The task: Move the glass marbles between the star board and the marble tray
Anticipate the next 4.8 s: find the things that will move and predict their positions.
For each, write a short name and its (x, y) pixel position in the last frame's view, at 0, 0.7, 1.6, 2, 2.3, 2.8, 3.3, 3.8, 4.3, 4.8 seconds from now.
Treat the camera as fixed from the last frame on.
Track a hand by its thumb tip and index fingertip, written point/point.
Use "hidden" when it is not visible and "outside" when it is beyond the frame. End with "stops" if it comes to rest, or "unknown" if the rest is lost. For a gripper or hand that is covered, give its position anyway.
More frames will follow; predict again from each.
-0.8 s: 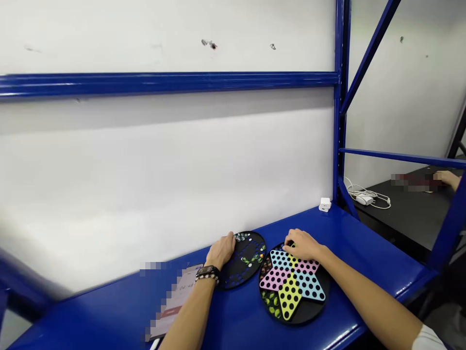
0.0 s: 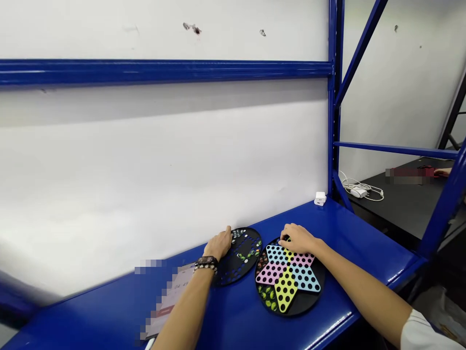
left hand: (231, 235)/(230, 234) (231, 241)/(230, 241) (313, 297)/(311, 298) (313, 308)/(315, 308) (287, 269)/(289, 269) (246, 257)/(246, 249) (247, 231)/(241, 230) (248, 227)/(240, 227) (247, 229)/(243, 227) (249, 230)/(247, 231)

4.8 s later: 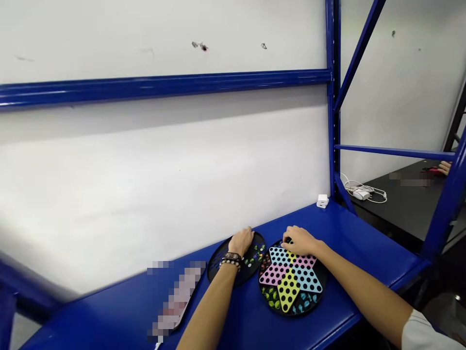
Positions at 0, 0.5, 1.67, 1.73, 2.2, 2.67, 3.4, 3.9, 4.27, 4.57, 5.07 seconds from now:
bunch of white marbles: (246, 236) (266, 231) (322, 272) stops
bunch of green marbles: (255, 256) (255, 256) (255, 256) (255, 256) hidden hidden (256, 259) (255, 257) (254, 258) (251, 253) (240, 251)
left hand: (253, 232)/(251, 233) (273, 228)/(273, 232) (257, 234)/(261, 236) (248, 235)/(252, 238) (264, 246)/(260, 248) (261, 242)/(259, 244) (266, 244)/(261, 262) (262, 240)/(259, 264) (263, 240)/(260, 263) (252, 235)/(254, 260) (235, 233)/(241, 252)
right hand: (281, 244)/(286, 246) (291, 215)/(294, 228) (296, 211)/(299, 224) (294, 212)/(298, 226) (291, 216)/(299, 228) (291, 216)/(299, 228) (291, 217)/(299, 229) stops

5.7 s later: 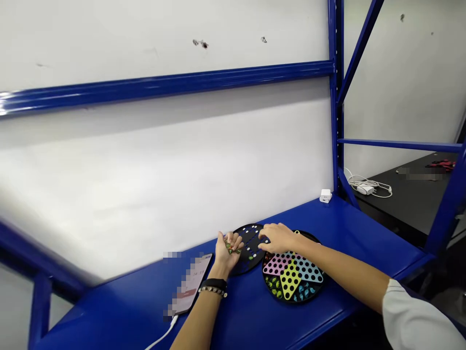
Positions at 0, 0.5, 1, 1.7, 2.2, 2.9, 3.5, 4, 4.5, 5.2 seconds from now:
round black marble tray (printed lid): (243, 250) (243, 250) (243, 250) (243, 250) (243, 250) (238, 254) (234, 232) (297, 271) (294, 269) (293, 269)
bunch of green marbles: (232, 248) (235, 247) (296, 222) hidden hidden (308, 241) (308, 241) hidden hidden hidden
left hand: (222, 229)/(227, 245) (226, 225)/(233, 244) (292, 201)/(299, 224) (324, 223)/(319, 238) (317, 235)/(315, 237) (254, 275)/(249, 274) (218, 233)/(213, 237) (269, 238)/(265, 249) (268, 247)/(269, 246) (273, 262)/(273, 243)
right hand: (259, 245)/(262, 242) (264, 242)/(267, 240) (310, 238)/(305, 235) (320, 224)/(315, 225) (317, 223)/(314, 225) (311, 232)/(318, 234) (301, 225)/(308, 234) (300, 213)/(301, 230) (298, 236)/(301, 234) (294, 244)/(295, 234)

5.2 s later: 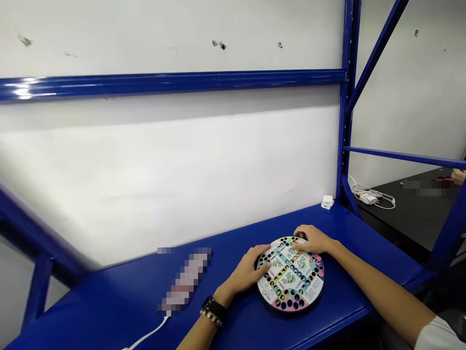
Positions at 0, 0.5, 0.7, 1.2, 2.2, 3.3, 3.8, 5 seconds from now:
round black marble tray (printed lid): (290, 273) (290, 275) (291, 274) (291, 274) (291, 273) (230, 238) (234, 247) (238, 259)
star-shaped Chinese checkers board: (290, 271) (290, 271) (290, 271) (290, 271) (290, 271) (290, 271) (290, 271) (297, 263)
left hand: (270, 265)/(271, 246) (283, 303)/(279, 249) (284, 304)/(279, 249) (277, 271)/(274, 251) (266, 256)/(264, 246) (204, 231)/(199, 237) (245, 250)/(247, 250) (277, 246)/(276, 240)
right hand: (293, 248)/(294, 238) (290, 274)/(281, 243) (289, 281)/(277, 245) (290, 250)/(287, 239) (293, 240)/(290, 235) (300, 238)/(295, 239) (305, 239)/(298, 240) (307, 234)/(302, 235)

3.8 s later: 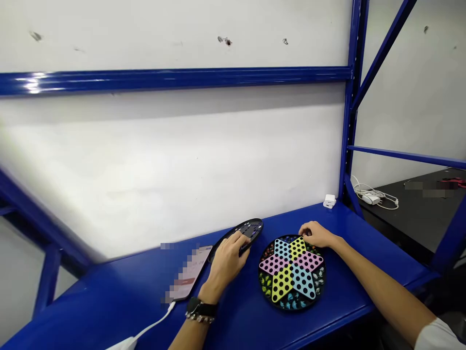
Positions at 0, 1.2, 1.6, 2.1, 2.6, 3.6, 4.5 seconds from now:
round black marble tray (printed lid): (236, 243) (240, 254) stops
star-shaped Chinese checkers board: (292, 268) (297, 260) stops
bunch of red marbles: (269, 251) hidden hidden hidden hidden (256, 245) (255, 262)
left hand: (247, 246)/(249, 246) (279, 243)/(278, 237) (281, 242)/(278, 242) (282, 241)/(279, 246) (280, 241)/(275, 254) (261, 229)/(261, 244) (260, 228)/(262, 240)

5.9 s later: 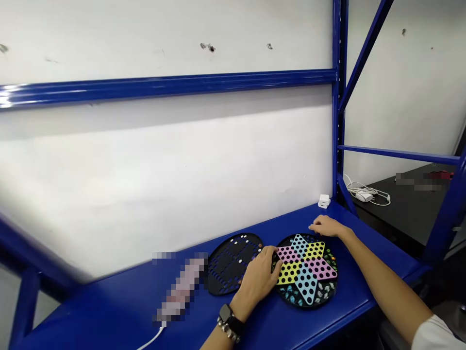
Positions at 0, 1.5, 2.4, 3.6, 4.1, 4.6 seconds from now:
bunch of yellow marbles: hidden (274, 268) (231, 261) (238, 243) stops
left hand: (280, 260)/(279, 254) (281, 259)/(277, 272) (240, 250)/(235, 256) (258, 250)/(256, 251) (256, 253)/(255, 253) (257, 254)/(256, 256)
right hand: (310, 228)/(320, 235) (302, 232)/(314, 236) (302, 234)/(312, 236) (302, 234)/(306, 235) (301, 237)/(307, 239) (301, 233)/(308, 240)

